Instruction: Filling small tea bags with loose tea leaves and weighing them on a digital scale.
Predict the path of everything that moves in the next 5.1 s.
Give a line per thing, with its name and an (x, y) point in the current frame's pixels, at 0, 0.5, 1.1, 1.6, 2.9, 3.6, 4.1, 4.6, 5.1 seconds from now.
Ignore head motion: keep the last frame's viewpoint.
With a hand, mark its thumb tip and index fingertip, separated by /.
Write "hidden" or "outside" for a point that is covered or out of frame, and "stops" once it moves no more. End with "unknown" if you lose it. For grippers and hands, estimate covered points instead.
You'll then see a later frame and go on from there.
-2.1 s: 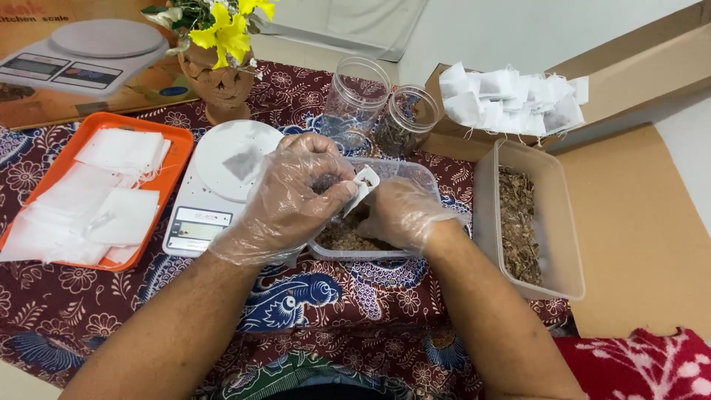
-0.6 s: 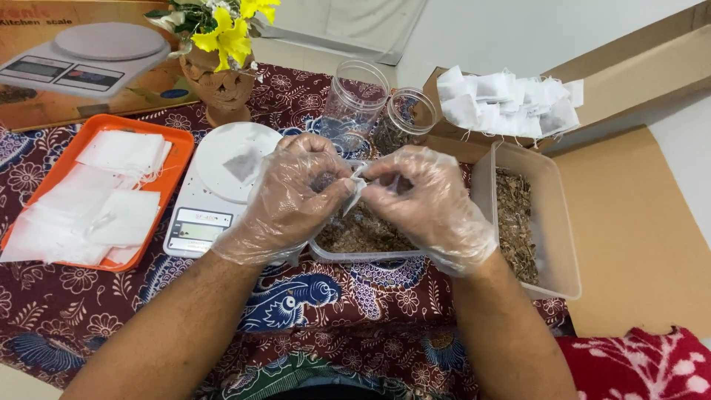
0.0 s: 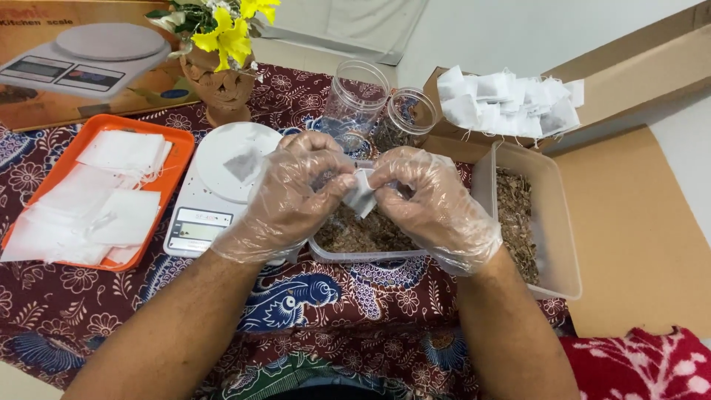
filled white tea bag: (360, 194) (357, 189) (358, 189) (356, 187) (274, 170) stops
left hand: (351, 163)/(347, 154) (348, 166)/(345, 165) (356, 178)/(357, 176) (339, 164)/(343, 178) (253, 146)/(231, 138) (148, 231)/(151, 189) (101, 249)/(133, 238) (139, 195)/(145, 201) (113, 188)/(133, 190)
right hand: (376, 183)/(359, 183) (360, 199)/(347, 199) (353, 187)/(350, 181) (359, 181)/(365, 156) (363, 226)/(360, 212) stops

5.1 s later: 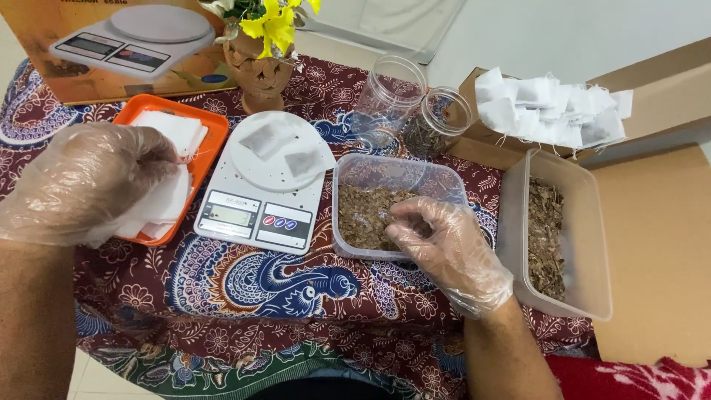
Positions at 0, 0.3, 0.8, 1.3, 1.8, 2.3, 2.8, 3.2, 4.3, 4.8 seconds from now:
empty white tea bag: hidden hidden hidden hidden hidden hidden hidden (161, 199) (156, 150) (182, 154)
left hand: (153, 165)/(171, 169) (163, 181)/(167, 165) (146, 163)/(153, 169) (158, 162)/(177, 174) (169, 174)/(182, 170) (170, 202)/(176, 175) (170, 196)/(171, 186) (175, 215)/(167, 167) (146, 132)/(159, 122) (172, 128)/(171, 127)
right hand: (391, 228)/(389, 211) (391, 229)/(389, 212) (391, 227)/(389, 213) (389, 227)/(387, 212) (389, 230)/(387, 214) (389, 228)/(387, 213) (389, 227)/(387, 212) (390, 229)/(389, 214) (391, 228)/(389, 213) (391, 212)/(392, 191)

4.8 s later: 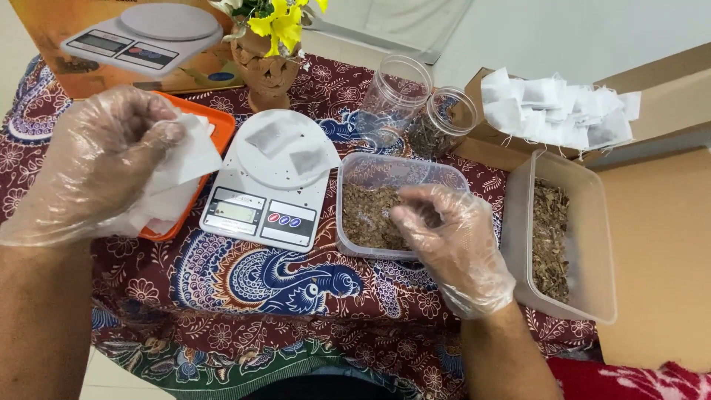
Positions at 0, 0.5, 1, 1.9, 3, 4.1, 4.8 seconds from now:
empty white tea bag: (189, 153) (251, 183) (265, 187) (274, 195) (289, 178) (363, 152) (407, 171)
empty white tea bag: hidden hidden hidden hidden hidden (152, 188) (150, 157)
left hand: (179, 128)/(178, 127) (242, 151)/(250, 161) (262, 160)/(266, 160) (276, 167)/(284, 168) (268, 162)/(281, 165) (94, 189)/(143, 157) (385, 211)/(388, 172)
right hand: (395, 212)/(395, 192) (274, 188)/(290, 216) (283, 178)/(288, 191) (291, 174)/(291, 184) (304, 167)/(308, 178) (390, 155)/(384, 165) (425, 164)/(423, 177)

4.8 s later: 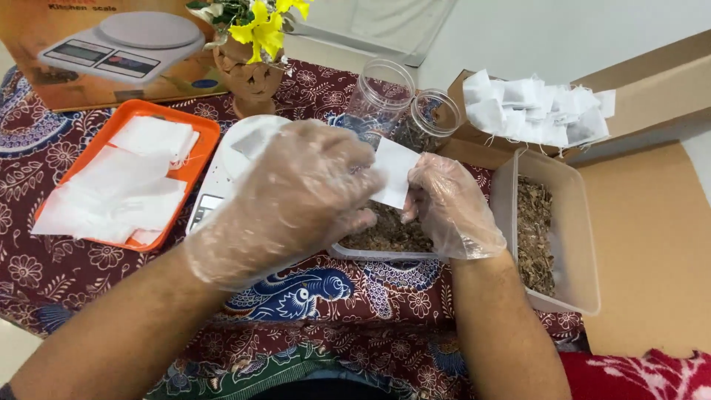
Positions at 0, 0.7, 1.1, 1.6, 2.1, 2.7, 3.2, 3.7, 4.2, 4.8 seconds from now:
empty white tea bag: (393, 173) (390, 166) (374, 157) (367, 158) (371, 157) (371, 160) (374, 163) (377, 171) (380, 183) (377, 192)
left hand: (372, 214)/(374, 175) (391, 167)/(368, 184) (376, 171)/(365, 186) (382, 177)/(376, 182) (364, 173)/(362, 194) (362, 174)/(355, 198) (364, 177)/(357, 199) (362, 171)/(363, 189) (366, 175)/(372, 181) (392, 220)/(395, 164)
right hand: (410, 165)/(409, 178) (377, 174)/(379, 173) (370, 178)/(371, 175) (374, 182)/(376, 178) (365, 182)/(372, 181) (365, 185)/(366, 193) (366, 186)/(368, 193) (370, 187)/(372, 196) (382, 196)/(382, 197) (388, 210)/(380, 205)

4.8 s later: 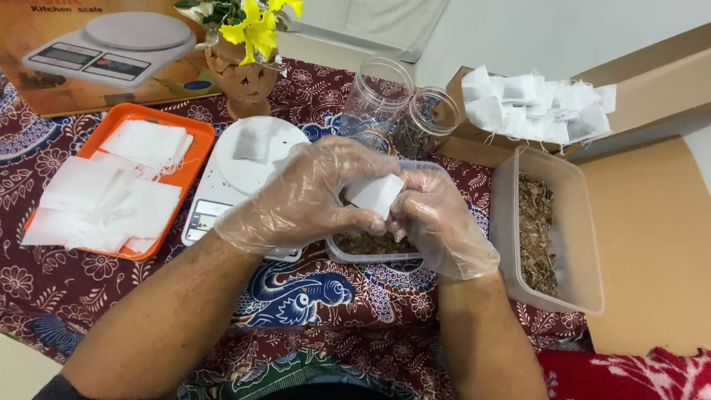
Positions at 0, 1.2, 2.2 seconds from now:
left hand: (394, 224)/(395, 165) (384, 188)/(383, 169) (379, 177)/(381, 189)
right hand: (389, 212)/(380, 208) (385, 189)/(393, 194) (392, 204)/(386, 184)

